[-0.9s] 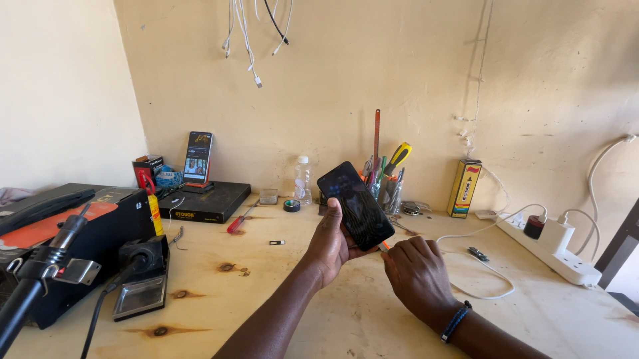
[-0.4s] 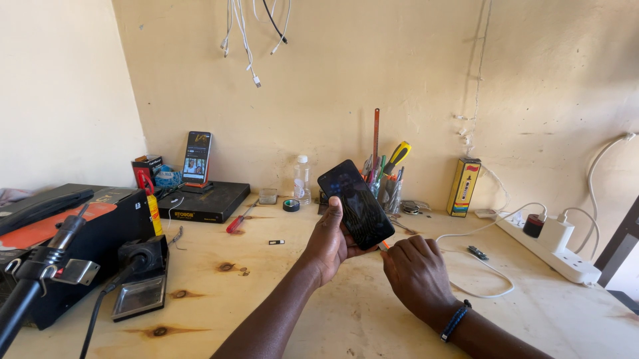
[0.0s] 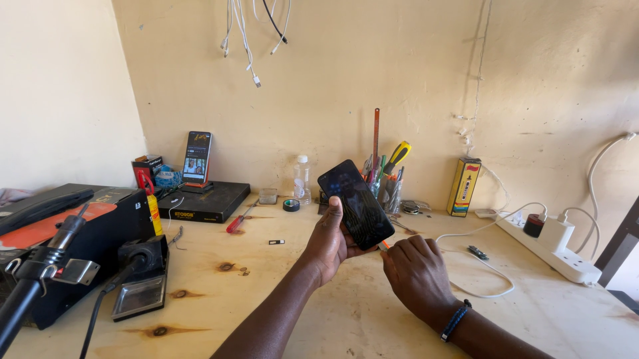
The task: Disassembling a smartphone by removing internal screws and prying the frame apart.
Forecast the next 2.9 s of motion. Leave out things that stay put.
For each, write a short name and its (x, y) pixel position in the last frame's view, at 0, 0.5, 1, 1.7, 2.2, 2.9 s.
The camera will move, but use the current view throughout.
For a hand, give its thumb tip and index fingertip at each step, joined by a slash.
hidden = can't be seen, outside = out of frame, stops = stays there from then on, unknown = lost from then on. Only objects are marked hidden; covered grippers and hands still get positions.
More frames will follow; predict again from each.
left hand: (334, 197)/(360, 202) (335, 198)/(360, 202) (364, 220)/(360, 209) stops
right hand: (383, 251)/(395, 263) (382, 253)/(395, 263) (381, 251)/(394, 263) (382, 254)/(395, 265) (380, 254)/(393, 265) (383, 246)/(383, 237)

